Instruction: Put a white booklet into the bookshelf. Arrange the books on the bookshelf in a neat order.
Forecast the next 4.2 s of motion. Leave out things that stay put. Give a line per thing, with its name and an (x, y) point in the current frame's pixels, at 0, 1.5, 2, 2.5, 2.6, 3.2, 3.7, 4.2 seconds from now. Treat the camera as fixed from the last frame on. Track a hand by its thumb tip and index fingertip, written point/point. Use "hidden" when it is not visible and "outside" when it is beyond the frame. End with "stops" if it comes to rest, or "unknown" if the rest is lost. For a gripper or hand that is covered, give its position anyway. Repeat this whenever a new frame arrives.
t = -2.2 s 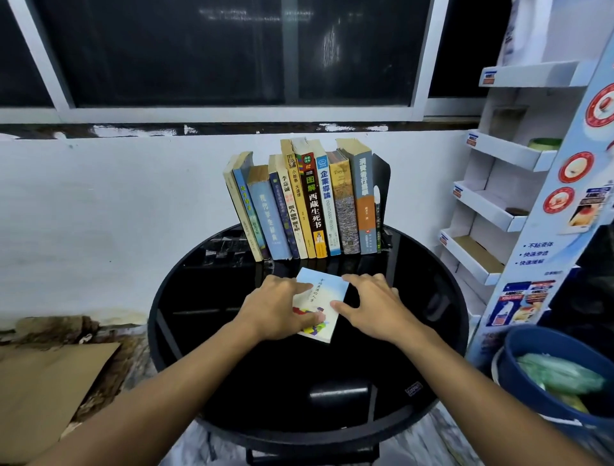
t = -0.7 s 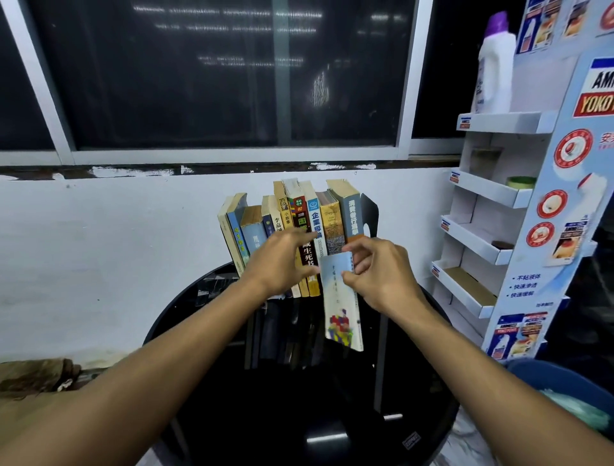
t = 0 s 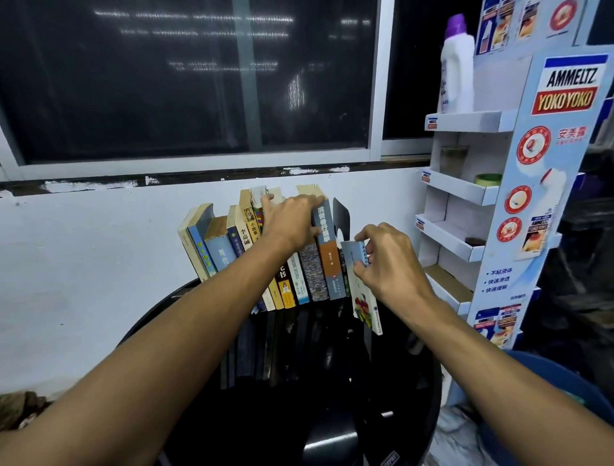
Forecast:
white booklet with blue top and colorful cover picture: (362, 286) (345, 216) (343, 234) (343, 245) (344, 247) (350, 259) (348, 260) (345, 257)
right hand: (361, 260)/(356, 240) (343, 193)/(346, 173) (346, 227)/(347, 212) (343, 238)/(343, 220) (345, 236)/(342, 220) (353, 245)/(341, 229) (354, 249)/(343, 232) (356, 250)/(340, 229)

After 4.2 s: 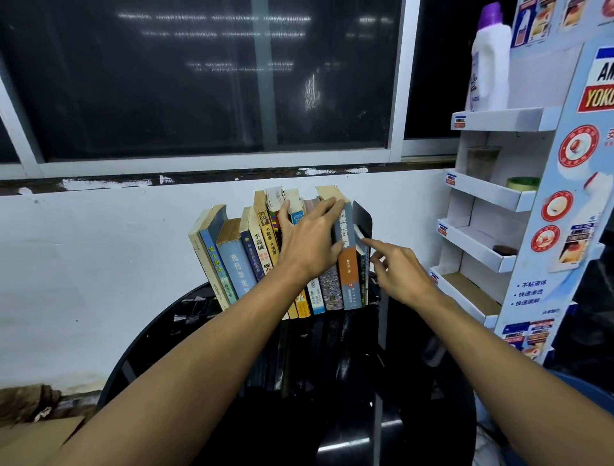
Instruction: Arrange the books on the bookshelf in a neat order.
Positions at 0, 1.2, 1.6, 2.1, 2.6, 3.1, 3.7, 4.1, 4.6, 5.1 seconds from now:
left hand: (344, 239)/(341, 194) (257, 297)/(201, 263) (261, 295)/(208, 261) (270, 293)/(218, 262) (279, 276)/(224, 265) (281, 277)/(228, 265) (281, 278)/(228, 266) (281, 280)/(228, 267) (282, 280)/(228, 266) (289, 277)/(239, 256)
right hand: (377, 258)/(361, 235) (207, 236)/(186, 207) (205, 241)/(182, 229) (216, 242)/(197, 231) (225, 246)/(195, 229) (233, 251)/(197, 228) (236, 251)/(199, 230) (239, 256)/(201, 229) (245, 255)/(201, 225) (256, 255)/(215, 217)

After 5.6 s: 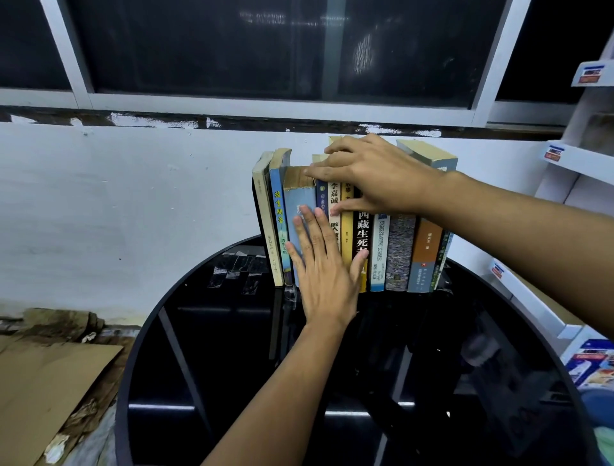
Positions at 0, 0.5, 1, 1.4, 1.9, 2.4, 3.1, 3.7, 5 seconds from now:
left hand: (366, 246)/(313, 211) (365, 246)/(313, 211) (365, 246)/(314, 211) (379, 246)/(336, 205) (377, 245)/(336, 206) (366, 241)/(336, 206) (367, 242)/(335, 204) (387, 251)/(355, 206) (376, 245)/(353, 206)
right hand: (332, 208)/(308, 166) (330, 204)/(310, 164) (330, 206)/(310, 163) (355, 210)/(331, 139) (354, 207)/(337, 143) (350, 203)/(337, 140) (346, 201)/(335, 138) (377, 203)/(363, 140) (370, 196)/(363, 139)

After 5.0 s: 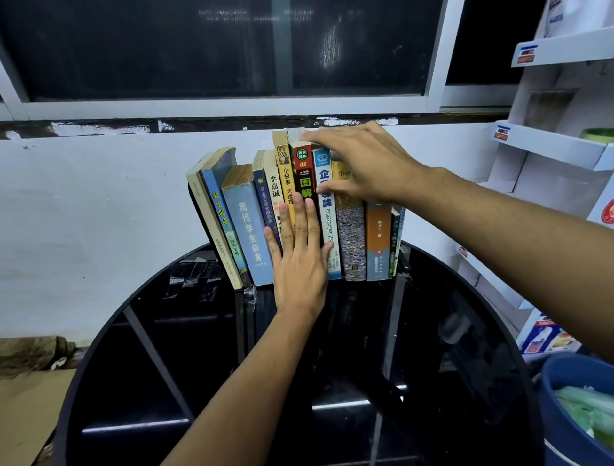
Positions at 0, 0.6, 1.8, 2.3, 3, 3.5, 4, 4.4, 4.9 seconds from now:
left hand: (330, 238)/(302, 201) (361, 242)/(326, 198) (358, 242)/(325, 200) (355, 242)/(324, 199) (378, 248)/(343, 202) (376, 247)/(345, 203) (376, 244)/(345, 202) (376, 244)/(346, 202) (405, 247)/(368, 194)
right hand: (316, 190)/(304, 132) (338, 188)/(309, 130) (332, 184)/(306, 128) (333, 184)/(306, 129) (362, 202)/(339, 157) (360, 201)/(347, 159) (359, 198)/(346, 156) (359, 197)/(344, 154) (394, 219)/(396, 141)

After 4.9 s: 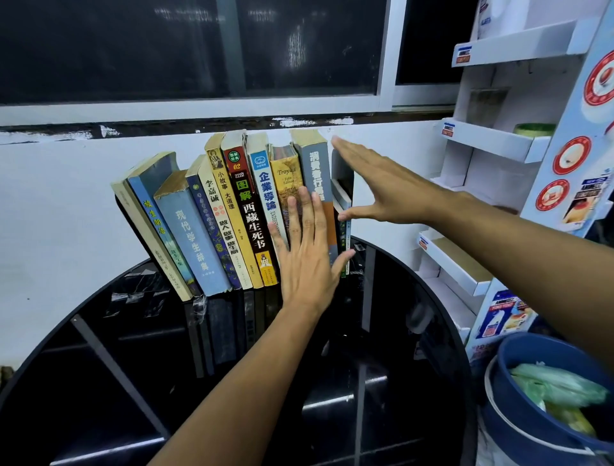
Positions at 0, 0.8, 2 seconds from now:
right hand: (339, 219)/(336, 141) (339, 221)/(335, 155) (336, 221)/(333, 156)

